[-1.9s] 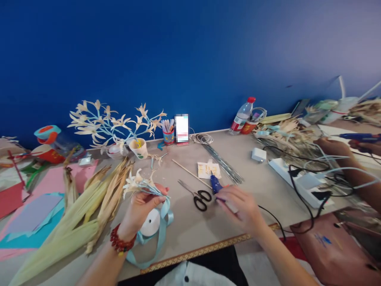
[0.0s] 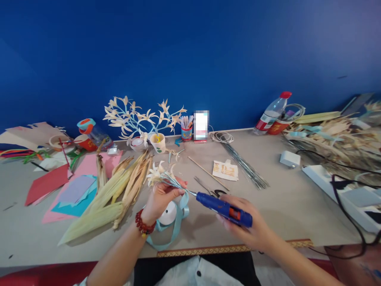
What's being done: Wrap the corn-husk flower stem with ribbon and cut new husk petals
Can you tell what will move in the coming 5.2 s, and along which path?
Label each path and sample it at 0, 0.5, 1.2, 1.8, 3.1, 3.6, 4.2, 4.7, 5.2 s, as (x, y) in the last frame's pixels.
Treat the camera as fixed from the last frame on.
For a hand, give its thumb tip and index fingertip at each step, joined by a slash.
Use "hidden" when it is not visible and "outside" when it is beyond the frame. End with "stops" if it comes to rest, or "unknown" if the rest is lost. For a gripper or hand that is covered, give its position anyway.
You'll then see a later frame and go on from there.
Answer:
blue hot glue gun: (225, 209) (220, 208) (220, 207) (220, 209) (219, 211) (243, 181) stops
left hand: (184, 190)/(183, 186) (184, 191)/(183, 186) (183, 190)/(183, 186) (183, 190)/(182, 185) (182, 189)/(182, 185) (181, 189)/(181, 185) (182, 186)/(181, 183) (184, 192)/(183, 187) (186, 196)/(187, 193)
right hand: (224, 216)/(220, 215) (219, 215)/(217, 214) (219, 214)/(217, 213) (218, 217)/(217, 212) (220, 217)/(220, 212) (243, 188)/(245, 183) (202, 200)/(195, 199) (192, 203)/(189, 207) (198, 201)/(194, 204)

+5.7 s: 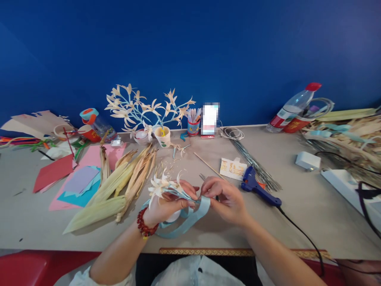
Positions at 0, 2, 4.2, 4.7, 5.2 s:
corn-husk flower sprig with blue stem: (170, 189) (172, 193) (174, 180) (174, 179) (175, 177)
light blue satin ribbon: (198, 213) (195, 221) (192, 206) (193, 206) (202, 207)
right hand: (206, 199)/(207, 200) (196, 207)/(198, 209) (201, 192)/(204, 195) (204, 195)/(199, 193) (209, 194)/(207, 194)

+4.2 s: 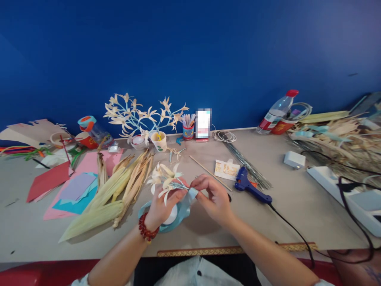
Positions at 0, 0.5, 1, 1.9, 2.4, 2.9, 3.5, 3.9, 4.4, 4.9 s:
corn-husk flower sprig with blue stem: (170, 181) (170, 180) (170, 178) (168, 184) (167, 185) (170, 177) (143, 163) (131, 164) (151, 173) (156, 175)
light blue satin ribbon: (187, 204) (188, 204) (196, 204) (193, 211) (199, 216) (204, 216) (216, 214) (186, 195) (173, 198) (172, 196)
right hand: (195, 192)/(198, 194) (198, 194)/(193, 192) (202, 191)/(200, 192) (190, 193)/(192, 193) (190, 196)/(191, 200) (206, 204)/(200, 202) (253, 199)/(245, 205) (225, 190)/(219, 179) (175, 185)/(176, 181) (173, 185)/(178, 189)

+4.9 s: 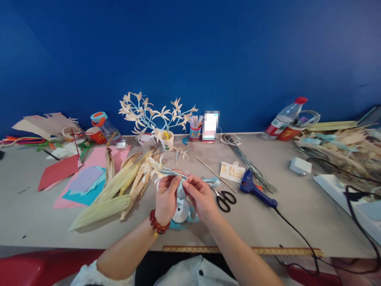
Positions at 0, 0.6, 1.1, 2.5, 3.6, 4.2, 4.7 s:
corn-husk flower sprig with blue stem: (167, 171) (168, 172) (167, 175) (177, 173) (177, 169) (184, 163) (190, 160)
light blue satin ribbon: (182, 192) (186, 197) (187, 196) (197, 195) (195, 189) (198, 186) (201, 184)
left hand: (180, 175)/(181, 175) (185, 178)/(183, 176) (184, 180)/(184, 178) (192, 185)/(194, 186) (180, 179)/(184, 186) (182, 175)/(185, 179) (174, 167)/(174, 175)
right hand: (183, 182)/(187, 185) (193, 189)/(185, 186) (193, 191)/(187, 195) (202, 190)/(204, 191) (200, 184)/(202, 184) (203, 181)/(206, 181) (208, 177)/(211, 178)

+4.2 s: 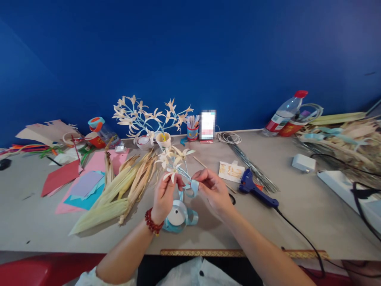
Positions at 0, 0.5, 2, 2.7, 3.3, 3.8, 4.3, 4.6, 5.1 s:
corn-husk flower sprig with blue stem: (177, 165) (183, 162) (168, 178) (164, 183) (164, 193) (163, 194) (168, 184) (164, 184) (161, 187)
light blue satin ribbon: (192, 189) (195, 187) (188, 195) (186, 196) (190, 196) (191, 195) (191, 193) (190, 197) (190, 198)
left hand: (176, 177)/(179, 181) (168, 169)/(168, 178) (186, 183)/(188, 186) (184, 183)/(185, 187) (186, 191)/(190, 191) (186, 193)/(190, 193) (188, 185)/(188, 185) (186, 186)/(187, 186) (185, 188)/(188, 188)
right hand: (196, 184)/(200, 183) (201, 179)/(205, 180) (193, 190)/(188, 194) (191, 192)/(187, 197) (196, 195)/(195, 201) (196, 193)/(198, 196) (198, 189)/(198, 194) (193, 192)/(192, 198) (196, 195)/(193, 196)

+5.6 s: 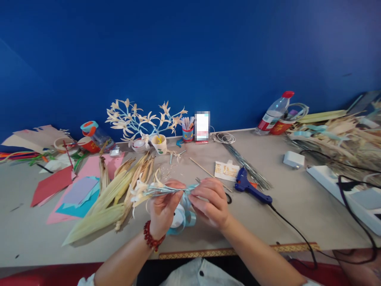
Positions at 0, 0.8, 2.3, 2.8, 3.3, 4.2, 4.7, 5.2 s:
corn-husk flower sprig with blue stem: (155, 190) (156, 198) (160, 187) (162, 181) (159, 186) (157, 190) stops
right hand: (193, 201)/(188, 201) (197, 201)/(191, 203) (194, 195)/(195, 195) (194, 196)/(190, 199) (191, 193)/(192, 195) (191, 198)/(186, 202) (191, 196)/(187, 197) (191, 202)/(187, 206)

